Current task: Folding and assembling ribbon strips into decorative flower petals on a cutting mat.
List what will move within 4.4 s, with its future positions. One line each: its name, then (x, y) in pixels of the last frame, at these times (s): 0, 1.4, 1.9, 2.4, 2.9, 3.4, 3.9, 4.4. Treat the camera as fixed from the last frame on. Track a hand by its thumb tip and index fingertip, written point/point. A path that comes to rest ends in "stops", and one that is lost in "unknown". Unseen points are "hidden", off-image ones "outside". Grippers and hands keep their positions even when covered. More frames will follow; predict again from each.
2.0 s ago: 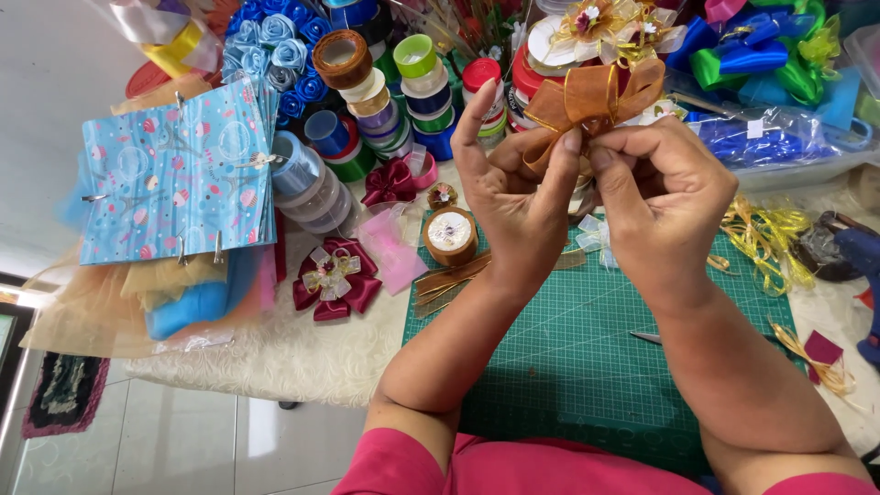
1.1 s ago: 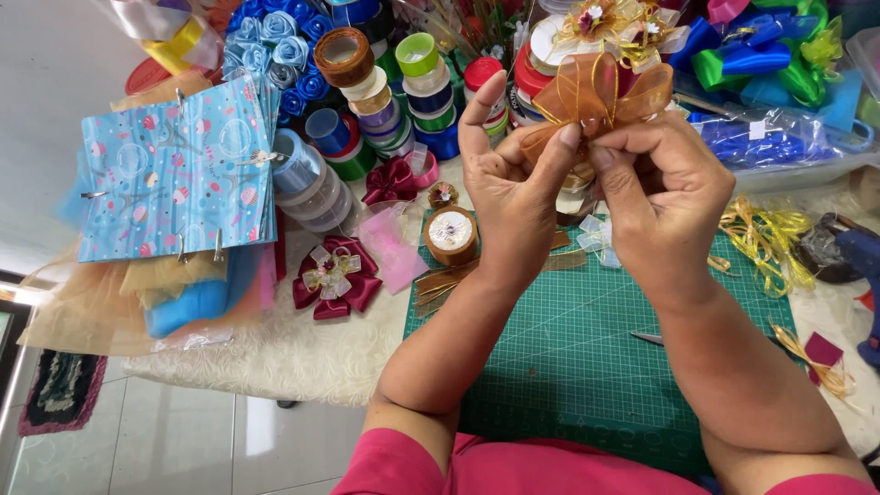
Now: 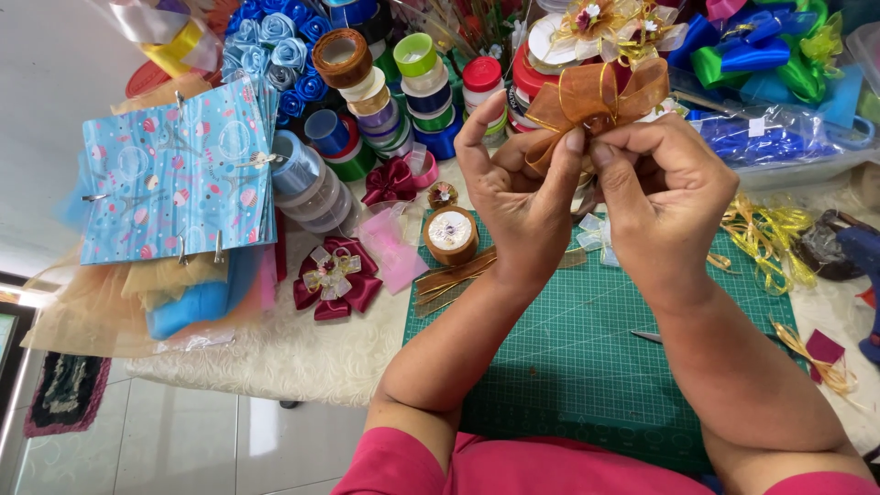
brown organza ribbon flower: (590, 113) (581, 116) (582, 119) (604, 121) (604, 124) (602, 122) (569, 129) (573, 138)
sewing needle with white thread: (590, 133) (580, 142) (582, 142) (609, 137) (610, 137) (606, 139) (580, 137) (593, 152)
left hand: (572, 140)/(507, 98) (562, 137)/(502, 89) (566, 137)/(505, 82) (598, 147)/(520, 72) (602, 148)/(550, 64) (592, 143)/(533, 64) (568, 135)/(501, 52) (582, 149)/(515, 54)
right hand: (597, 138)/(597, 151) (582, 148)/(601, 154) (585, 148)/(620, 148) (614, 135)/(622, 135) (617, 127)/(624, 140) (622, 132)/(622, 129) (573, 168)/(593, 131) (574, 165)/(601, 147)

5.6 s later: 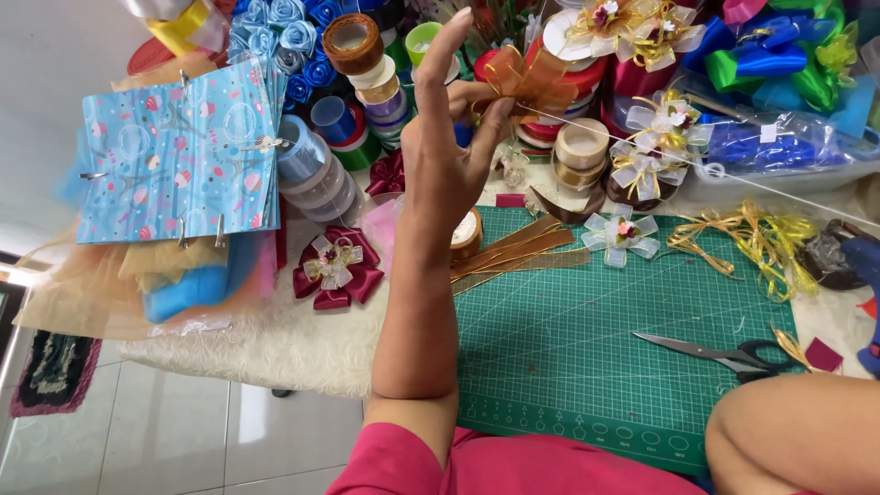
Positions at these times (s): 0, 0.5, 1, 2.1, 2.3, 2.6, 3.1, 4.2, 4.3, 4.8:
brown organza ribbon flower: (523, 91) (514, 84) (528, 104) (633, 141) (625, 158) (623, 143) (617, 155) (610, 137) stops
sewing needle with white thread: hidden hidden (661, 207) (631, 186) (621, 179) (620, 158) (622, 173) (616, 157) (619, 158) (621, 164)
left hand: (507, 101)/(457, 32) (494, 94)/(444, 30) (513, 102)/(439, 23) (620, 155)/(566, 47) (609, 170)/(576, 53) (614, 164)/(569, 49) (617, 166)/(571, 55) (603, 151)/(545, 43) stops

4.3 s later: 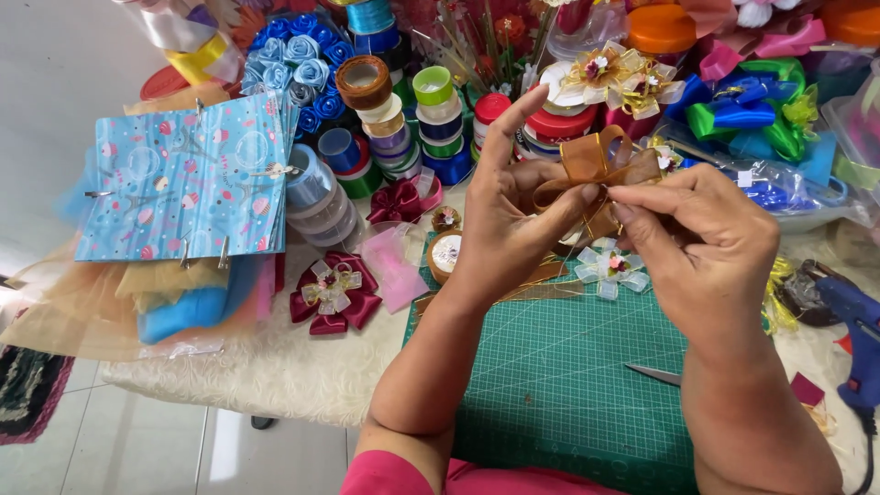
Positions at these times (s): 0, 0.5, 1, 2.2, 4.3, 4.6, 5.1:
brown organza ribbon flower: (600, 176) (602, 179) (602, 180) (598, 180) (537, 136) (593, 163) (595, 164)
sewing needle with white thread: (608, 194) (610, 199) (611, 204) (609, 195) hidden (592, 183) (597, 182)
left hand: (595, 187)/(544, 92) (596, 188)/(544, 94) (597, 189)/(545, 94) (595, 189)/(554, 96) (530, 144)/(452, 64) (583, 172)/(517, 79) (590, 174)/(529, 82)
right hand: (619, 199)/(619, 187) (622, 195)/(623, 185) (626, 197)/(622, 188) (613, 196)/(621, 202) (878, 308)/(830, 342) (610, 189)/(608, 181) (620, 188)/(615, 179)

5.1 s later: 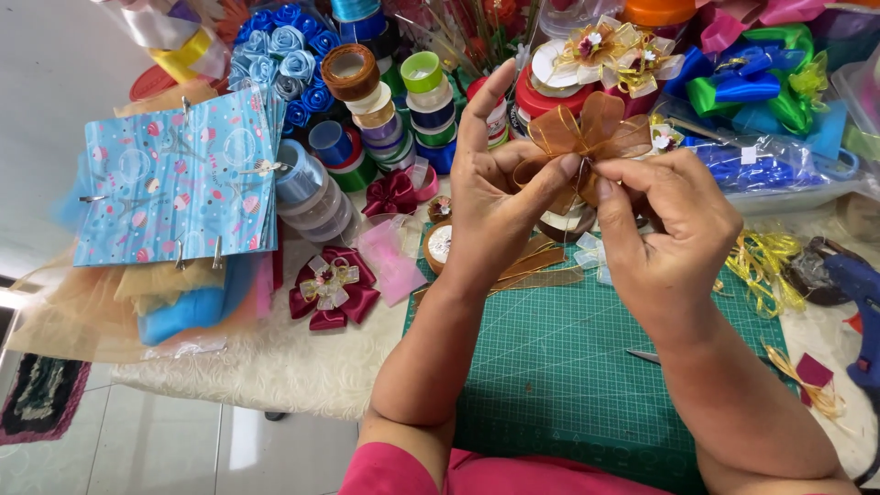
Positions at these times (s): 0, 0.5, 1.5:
left hand: (575, 161)/(509, 65) (577, 161)/(515, 67) (584, 171)/(527, 72)
right hand: (609, 173)/(603, 164) (608, 173)/(603, 164) (593, 177)/(606, 187)

